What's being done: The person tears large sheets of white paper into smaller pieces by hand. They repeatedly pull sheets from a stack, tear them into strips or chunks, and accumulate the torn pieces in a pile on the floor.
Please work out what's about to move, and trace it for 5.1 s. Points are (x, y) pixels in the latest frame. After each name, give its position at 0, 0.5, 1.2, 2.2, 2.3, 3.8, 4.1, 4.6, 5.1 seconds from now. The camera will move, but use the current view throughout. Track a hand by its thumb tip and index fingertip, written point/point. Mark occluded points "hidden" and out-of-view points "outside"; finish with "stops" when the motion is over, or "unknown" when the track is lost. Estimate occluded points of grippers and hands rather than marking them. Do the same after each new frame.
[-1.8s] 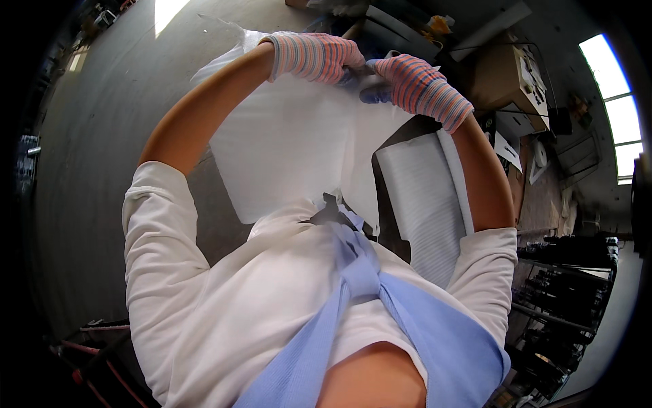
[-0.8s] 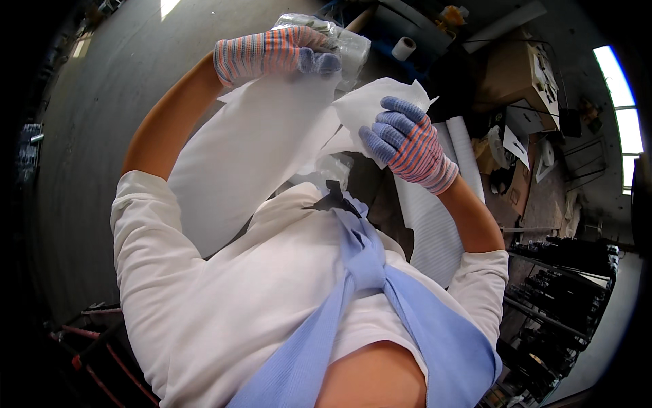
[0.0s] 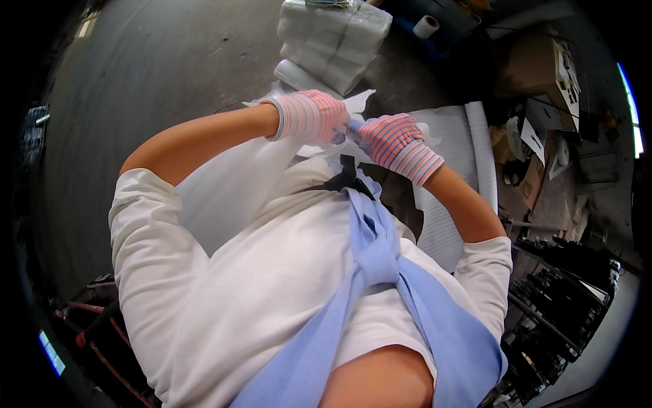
large white foam sheet: (255, 173) (262, 195) (280, 191) (292, 172) (293, 169) (321, 141) (331, 134) (320, 138) (305, 143)
left hand: (333, 141)/(332, 129) (310, 173)/(309, 169) (313, 195)/(308, 167) (323, 159)/(332, 157) (327, 154)/(334, 147) (314, 142)/(323, 138) (308, 140)/(317, 132) (295, 163)/(293, 159) (271, 154)/(265, 153)
right hand: (375, 144)/(374, 136) (341, 179)/(338, 168) (346, 189)/(335, 169) (336, 161)/(336, 145) (338, 154)/(338, 139) (348, 153)/(347, 148) (376, 139)/(375, 138) (425, 132)/(423, 125) (477, 154)/(480, 159)

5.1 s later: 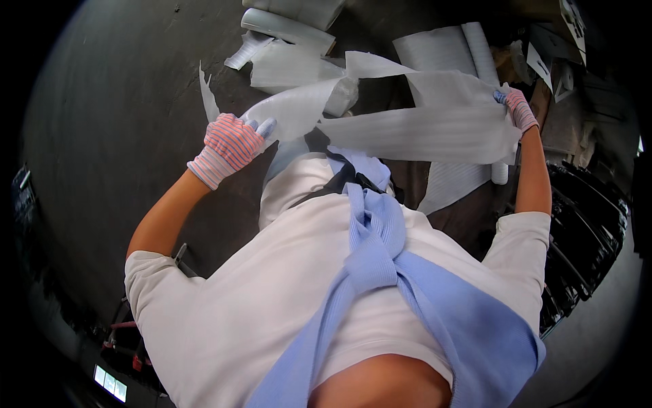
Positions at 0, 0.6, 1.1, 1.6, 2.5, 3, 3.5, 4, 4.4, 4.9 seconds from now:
large white foam sheet: (295, 107) (306, 106) (352, 76) (357, 72) (246, 77) (212, 125) (192, 132) (139, 143) (120, 197) (129, 200)
ragged white foam strip: hidden hidden hidden hidden hidden (325, 36) (276, 47) stops
left hand: (260, 138)/(252, 138) (265, 119)/(277, 94) (428, 108)/(438, 93) (433, 90)/(436, 88) (174, 55)/(173, 52) (138, 146)/(144, 145) (156, 129)/(153, 115) (59, 229)/(47, 204) (83, 341)/(69, 332) (136, 310)/(136, 310)
right hand: (491, 88)/(494, 92) (510, 96)/(509, 85) (534, 116)/(530, 97) (466, 118)/(471, 81) (361, 78)/(372, 83) (369, 20)/(371, 31) (337, 62)/(340, 70) (223, 60)/(230, 59) (111, 73)/(112, 74) (94, 93)/(92, 91)

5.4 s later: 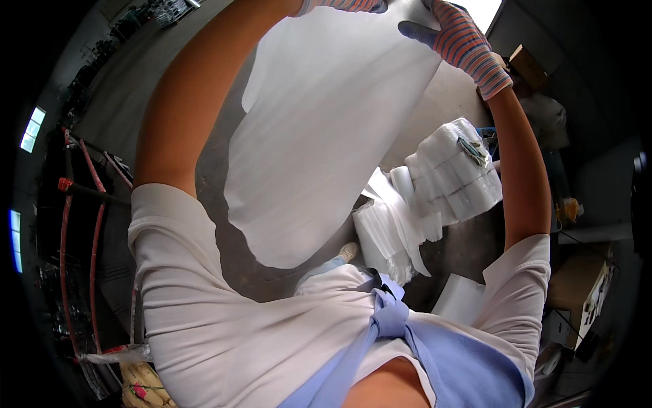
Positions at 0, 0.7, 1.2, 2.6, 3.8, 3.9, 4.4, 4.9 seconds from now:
large white foam sheet: (316, 133) (386, 165) (372, 171) (374, 194) (453, 263) (441, 244) (433, 224) (427, 225)
narrow white foam strip: hidden hidden hidden hidden (376, 172) (377, 175) (410, 219) (396, 213)
left hand: (387, 7)/(377, 3) (413, 74)/(417, 71) (407, 89)/(414, 87) (409, 96)/(409, 101) (429, 146)/(425, 148) (460, 169)/(455, 173) (446, 161)/(454, 169) (437, 177)/(448, 169)
right hand: (409, 24)/(418, 21) (455, 91)/(448, 88) (433, 103)/(438, 103) (432, 141)/(434, 133) (453, 214)/(448, 207) (444, 205)/(437, 197) (471, 184)/(475, 175) (477, 197)/(479, 178)

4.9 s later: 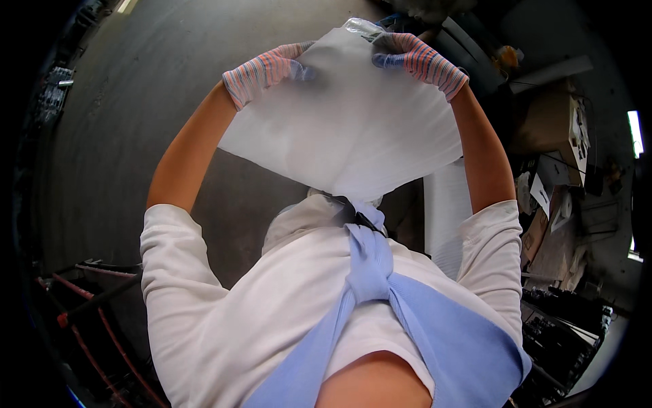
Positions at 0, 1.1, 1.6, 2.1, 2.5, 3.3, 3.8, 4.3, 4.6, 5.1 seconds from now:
large white foam sheet: (341, 122) (349, 164) (352, 157) (358, 139) (349, 90) (373, 88) (369, 109) (367, 108) (363, 103) (349, 94)
narrow white foam strip: (306, 133) (349, 118) (361, 110) (361, 110) hidden hidden hidden hidden hidden hidden
left hand: (315, 69)/(327, 56) (356, 149)/(356, 148) (351, 134)/(351, 135) (351, 130)/(350, 127) (290, 88)/(293, 88) (358, 27)/(358, 29) (376, 27)/(372, 27) (395, 25)/(393, 28) (393, 18)/(393, 19) (378, 22)/(373, 25)
right hand: (377, 64)/(370, 47) (394, 191)/(397, 188) (407, 184)/(409, 178) (394, 200)/(392, 201) (394, 119)/(386, 111) (396, 40)/(388, 32) (397, 38)/(391, 33) (408, 37)/(405, 34) (410, 35)/(407, 32) (409, 24)/(407, 23)

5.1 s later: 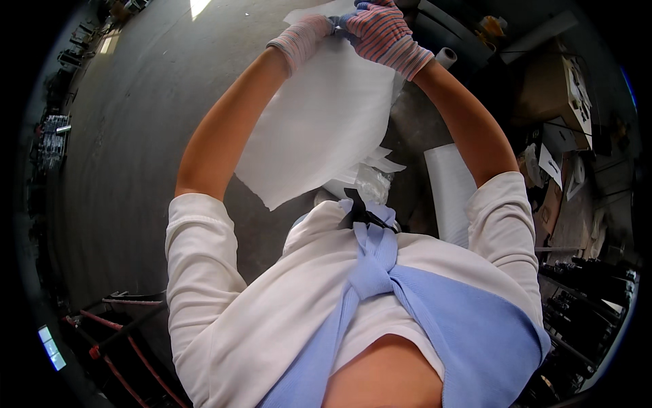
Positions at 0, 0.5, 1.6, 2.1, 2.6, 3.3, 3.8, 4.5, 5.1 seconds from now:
large white foam sheet: (321, 112) (310, 131) (308, 175) (306, 182) (314, 170) (306, 190) (314, 188) (327, 178) (331, 164)
left hand: (341, 30)/(338, 33) (327, 87)/(341, 85) (319, 132)/(327, 132) (314, 169)/(316, 157) (312, 154)/(315, 148) (322, 159)/(327, 157) (331, 147)/(335, 147) (325, 163)/(336, 159) (323, 157)/(327, 143)
right hand: (360, 29)/(358, 29) (367, 91)/(359, 83) (357, 148)/(350, 143) (353, 162)/(342, 151) (341, 158)/(341, 154) (339, 172)/(346, 161) (354, 155)/(352, 148) (352, 164)/(353, 162) (352, 166)/(350, 156)

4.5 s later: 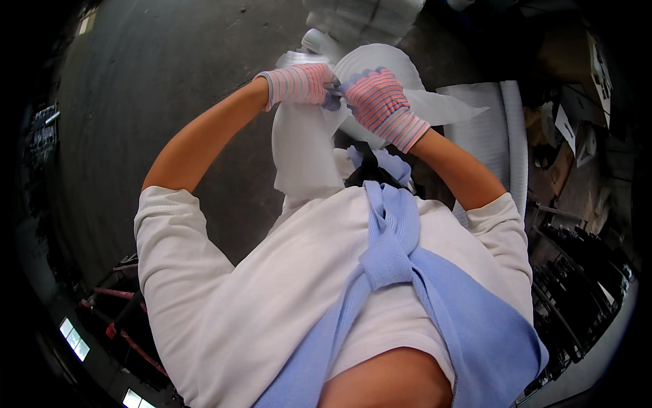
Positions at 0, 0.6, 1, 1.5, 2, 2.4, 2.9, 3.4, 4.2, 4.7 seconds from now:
large white foam sheet: (326, 117) (329, 101) (322, 124) (322, 125) (324, 122) (325, 107) (324, 110) (335, 108) (309, 128) (316, 123)
left hand: (322, 101)/(335, 94) (319, 93)/(323, 77) (328, 93)/(332, 94) (322, 102)/(336, 97) (323, 85)/(324, 84) (306, 80)/(314, 72) (302, 100)/(308, 80) (335, 83)/(344, 80) (328, 109)/(327, 107) (300, 76)/(300, 77)
right hand: (355, 100)/(356, 97) (355, 102)/(352, 90) (352, 104)/(350, 98) (359, 115)/(357, 106) (365, 105)/(365, 98) (353, 114)/(353, 101) (352, 102)/(355, 94) (375, 91)/(371, 88) (361, 113)/(362, 109) (446, 138)/(451, 144)

